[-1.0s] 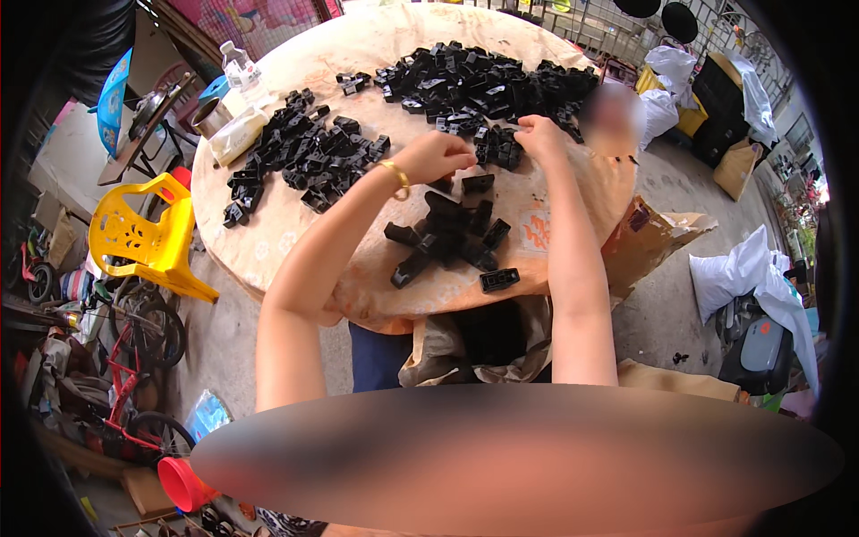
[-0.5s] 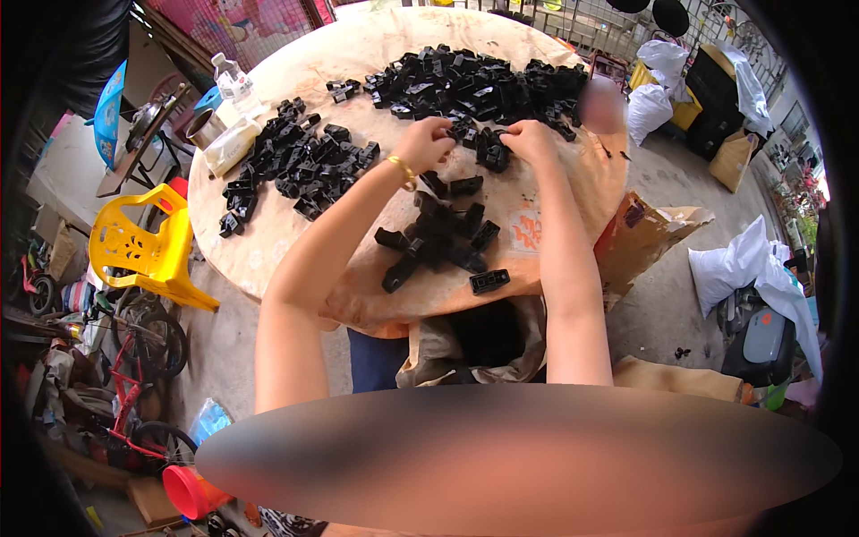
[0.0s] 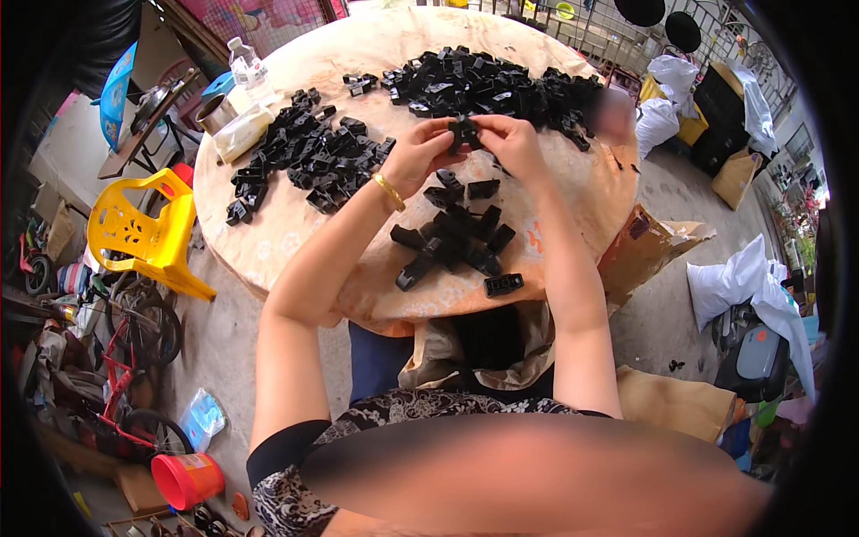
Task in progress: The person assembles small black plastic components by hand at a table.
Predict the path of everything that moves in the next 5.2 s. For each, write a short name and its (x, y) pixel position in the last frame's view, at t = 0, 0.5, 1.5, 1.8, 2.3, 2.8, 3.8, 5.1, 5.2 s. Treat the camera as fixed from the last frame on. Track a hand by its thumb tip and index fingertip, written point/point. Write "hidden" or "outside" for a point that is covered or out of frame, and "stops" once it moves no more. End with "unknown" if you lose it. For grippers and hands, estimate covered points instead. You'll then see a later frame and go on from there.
black plastic housing: (460, 134) (457, 135) (453, 128) (485, 191) (483, 190) (483, 190) hidden hidden hidden
black plastic insert: (470, 130) (461, 133) (455, 127) (486, 191) hidden hidden hidden hidden hidden
black plastic housing: hidden hidden (516, 162) (516, 162) (516, 164) (461, 126) (446, 131) hidden hidden
black plastic insert: hidden hidden hidden (565, 129) (547, 124) (492, 103) (451, 128) hidden hidden
left hand: (450, 131)/(457, 121) (451, 136)/(461, 130) (459, 140)/(461, 114) (489, 188)/(493, 177) (508, 174)/(526, 163) (460, 128)/(460, 122) (442, 138)/(447, 133) (446, 148)/(437, 150) (435, 127)/(436, 129)
right hand: (479, 132)/(472, 120) (476, 127)/(465, 119) (516, 102)/(520, 87) (563, 135)/(567, 125) (548, 124)/(546, 117) (502, 110)/(505, 94) (460, 142)/(456, 116) (461, 161)/(455, 153) (461, 154)/(450, 144)

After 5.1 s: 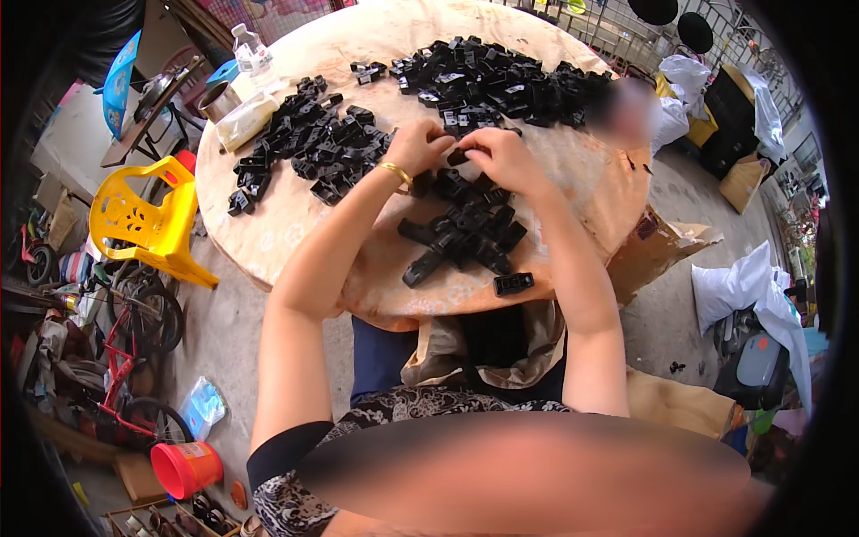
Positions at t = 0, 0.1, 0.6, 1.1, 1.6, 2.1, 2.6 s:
black plastic housing: (442, 140) (444, 142) (453, 137) (467, 188) (483, 181) stops
black plastic insert: (458, 157) (454, 145) (464, 133) (471, 188) hidden hidden hidden
black plastic housing: hidden hidden hidden (395, 140) (402, 142) (409, 143) (442, 136)
black plastic insert: hidden hidden hidden hidden (526, 125) (483, 122) (455, 127)
left hand: (455, 141)/(445, 143) (444, 119)/(445, 121) (462, 146)/(461, 138) (475, 205)/(484, 185) (438, 121)/(421, 115) (404, 146)/(396, 137) (438, 129)/(450, 123)
right hand: (470, 155)/(464, 146) (470, 148)/(460, 137) (468, 141)/(460, 123) (527, 104)/(530, 91) (527, 128)/(527, 117) (481, 128)/(483, 108) (456, 135)/(460, 121)

